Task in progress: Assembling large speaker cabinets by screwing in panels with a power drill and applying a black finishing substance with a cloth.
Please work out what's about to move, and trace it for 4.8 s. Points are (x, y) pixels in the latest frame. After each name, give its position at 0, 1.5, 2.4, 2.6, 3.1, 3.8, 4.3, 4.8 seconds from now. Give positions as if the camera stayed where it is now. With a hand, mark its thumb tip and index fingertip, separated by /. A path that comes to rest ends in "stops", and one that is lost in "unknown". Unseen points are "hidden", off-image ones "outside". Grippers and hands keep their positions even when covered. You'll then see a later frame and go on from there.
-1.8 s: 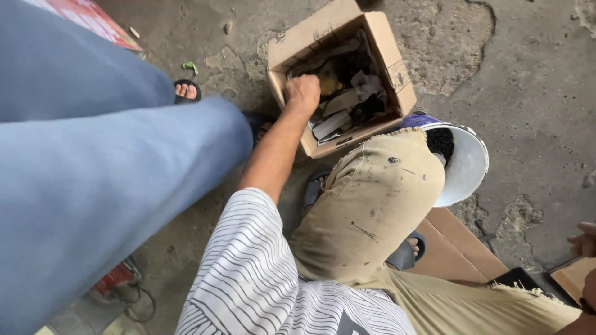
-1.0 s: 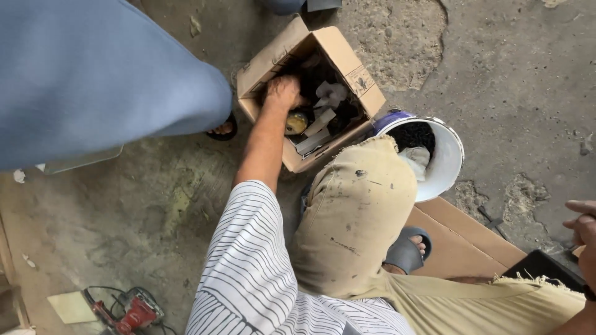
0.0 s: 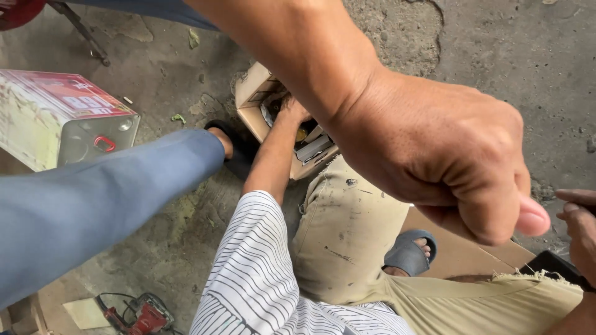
bunch of round black rubber feet: hidden (516, 195) outside hidden hidden hidden hidden hidden
left hand: (324, 98)/(316, 103) (299, 106)/(298, 103) (309, 212)/(291, 203) outside/(279, 325) unknown
right hand: (573, 206)/(556, 195) (531, 191)/(519, 189) outside/(472, 333) outside unknown

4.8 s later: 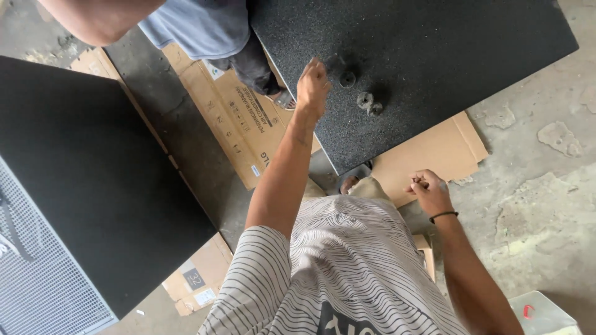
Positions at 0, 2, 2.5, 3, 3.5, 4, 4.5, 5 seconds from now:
small bunch of black screws: (317, 62) hidden hidden (315, 49) stops
left hand: (322, 76)/(324, 67) (285, 268)/(287, 268) (248, 221)/(250, 224) (209, 203)/(212, 208) (245, 183)/(244, 183) (273, 182)/(274, 180) (276, 180)/(279, 180) (291, 173)/(294, 173)

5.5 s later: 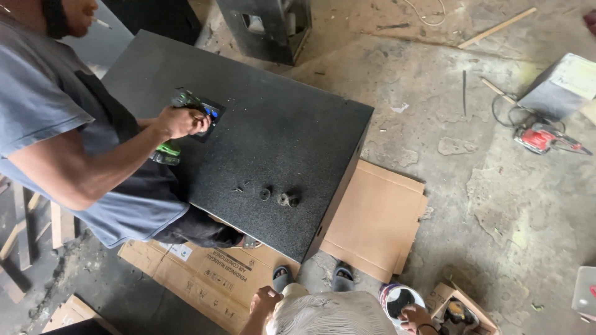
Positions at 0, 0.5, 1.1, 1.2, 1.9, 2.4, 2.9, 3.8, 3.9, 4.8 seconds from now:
right hand: (400, 317)/(398, 312) (397, 312)/(396, 310) (398, 316)/(397, 314) (415, 318)/(419, 321) (399, 298)/(392, 300) (395, 298)/(394, 299) unknown

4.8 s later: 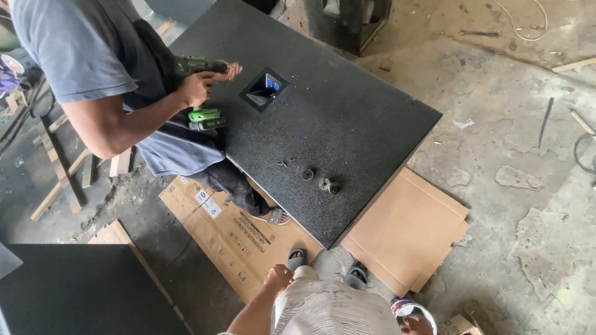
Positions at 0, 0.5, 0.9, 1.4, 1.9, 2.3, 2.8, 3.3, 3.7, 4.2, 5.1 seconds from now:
green cordless drill: (199, 91) (199, 91) (199, 91) (199, 91) (199, 91) (199, 91) (199, 91) (199, 91) (199, 91) (243, 120) (196, 307)
left hand: (291, 272)/(293, 274) (294, 279)/(293, 279) (291, 275)/(293, 279) (289, 274)/(292, 277) (291, 276)/(293, 278) (295, 283)/(294, 281) (293, 276)/(293, 280) (289, 282)/(292, 276) (266, 262)/(265, 263) (199, 244)/(200, 247) (246, 222)/(249, 229)
right hand: (403, 317)/(402, 312) (408, 321)/(403, 317) (412, 324)/(402, 319) (406, 323)/(405, 319) (407, 328)/(403, 323) (406, 324)/(402, 319) (406, 316)/(403, 316) (399, 302)/(397, 303) (317, 195)/(325, 183) (268, 149)/(296, 134) (246, 310)/(259, 297)

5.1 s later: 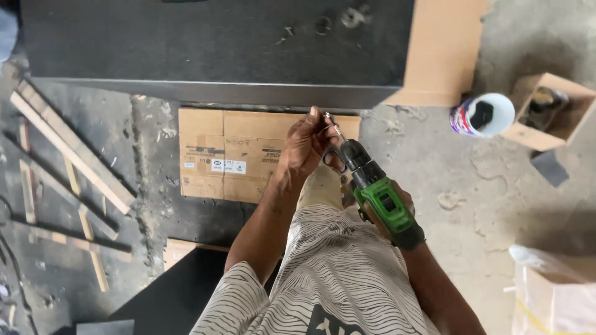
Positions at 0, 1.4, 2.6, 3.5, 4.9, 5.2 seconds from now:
green cordless drill: (380, 197) (412, 172) (380, 170) (370, 141) (369, 136) (368, 136)
round black rubber foot: hidden (328, 64) (356, 112) stops
left hand: (313, 110)/(321, 116) (330, 77)/(330, 63) (354, 112)/(353, 111) stops
right hand: (376, 192)/(373, 176) (409, 203)/(398, 187) (386, 185)/(385, 182) (362, 151)/(364, 145) stops

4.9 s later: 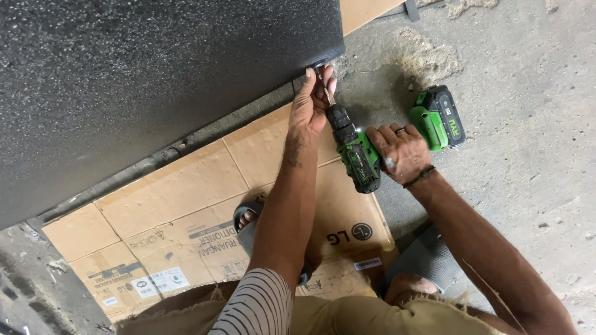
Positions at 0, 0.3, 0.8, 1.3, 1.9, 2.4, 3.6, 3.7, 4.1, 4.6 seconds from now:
right hand: (369, 147)/(369, 133) (371, 146)/(369, 132) (372, 146)/(369, 131) (374, 146)/(370, 132) (366, 145)/(362, 131) (372, 147)/(364, 129) (374, 142)/(365, 127) (376, 142)/(366, 126) (381, 140)/(367, 124) (378, 137)/(366, 123)

